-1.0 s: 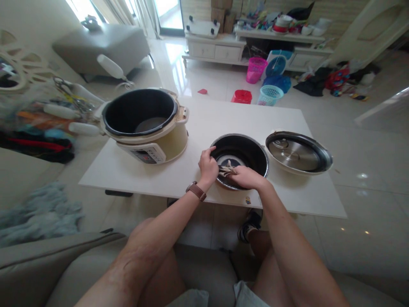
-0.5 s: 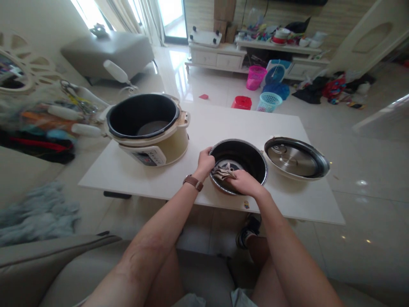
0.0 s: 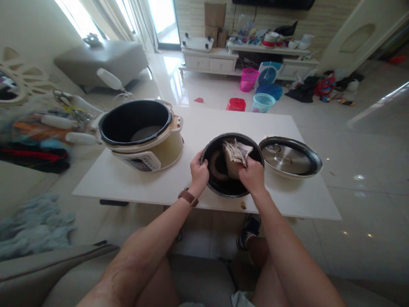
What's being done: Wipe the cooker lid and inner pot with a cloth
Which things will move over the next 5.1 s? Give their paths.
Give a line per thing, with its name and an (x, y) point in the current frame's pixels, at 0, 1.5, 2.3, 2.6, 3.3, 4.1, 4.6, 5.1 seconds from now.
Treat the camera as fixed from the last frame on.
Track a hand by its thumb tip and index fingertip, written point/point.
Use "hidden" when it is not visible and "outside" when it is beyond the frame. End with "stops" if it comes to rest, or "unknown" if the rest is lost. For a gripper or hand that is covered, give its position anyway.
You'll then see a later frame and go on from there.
black inner pot: (231, 165) (228, 160) (226, 162) (228, 160) (221, 161) (229, 158) (225, 158) (231, 162)
beige striped cloth: (236, 155) (220, 176) (225, 172) (223, 171) (221, 172) (227, 169) (226, 169) (227, 156)
left hand: (208, 160)/(210, 149) (201, 155)/(202, 141) (199, 157)/(207, 143) (203, 158)/(207, 148) (195, 156)/(202, 142) (202, 161)/(205, 148) (199, 160)/(206, 143) (207, 157)/(212, 147)
right hand: (239, 161)/(238, 161) (224, 195)/(221, 188) (222, 188)/(214, 175) (219, 182)/(215, 172) (221, 188)/(216, 182) (223, 184)/(218, 175) (226, 183)/(219, 176) (232, 166)/(229, 154)

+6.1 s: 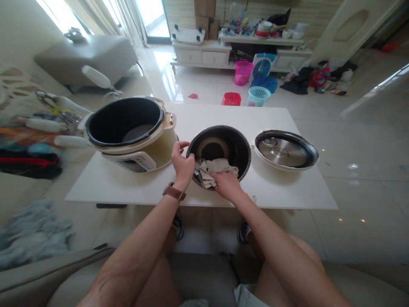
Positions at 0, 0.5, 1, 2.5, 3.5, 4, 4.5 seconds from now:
beige striped cloth: (214, 171) (213, 159) (216, 163) (218, 166) (220, 166) (233, 152) (215, 163)
left hand: (190, 154)/(190, 145) (192, 158)/(196, 144) (198, 153)/(200, 146) (195, 158)/(196, 149) (195, 156)/(198, 143) (198, 155)/(200, 144) (199, 156)/(202, 146)
right hand: (216, 182)/(210, 177) (227, 169)/(222, 158) (218, 177)/(210, 167) (219, 180)/(215, 174) (219, 181)/(213, 173) (235, 157)/(237, 146) (215, 176)/(207, 164)

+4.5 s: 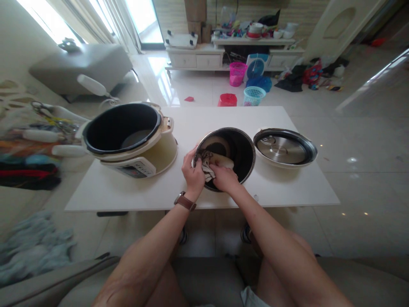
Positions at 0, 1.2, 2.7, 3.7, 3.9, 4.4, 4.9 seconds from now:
beige striped cloth: (214, 165) (218, 168) (217, 167) (223, 152) (216, 165) (216, 167) (225, 169)
right hand: (215, 178)/(206, 166) (222, 182)/(216, 178) (217, 181)/(210, 170) (227, 164)/(222, 152) (217, 178)/(209, 168) (220, 172)/(214, 166) (225, 181)/(217, 171)

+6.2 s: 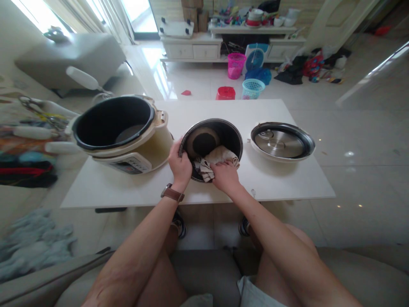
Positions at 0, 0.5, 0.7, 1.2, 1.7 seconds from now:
black inner pot: (211, 150) (219, 151) (222, 152) (221, 152) (216, 149)
beige striped cloth: (218, 161) (230, 145) (211, 152) (217, 163) (214, 163)
left hand: (184, 152)/(187, 139) (193, 154)/(194, 144) (195, 155)/(195, 146) (193, 155)/(194, 147) (188, 154)/(186, 141)
right hand: (215, 176)/(212, 170) (227, 156)/(225, 141) (215, 164)/(209, 150) (218, 172)/(214, 166) (213, 177)/(209, 170)

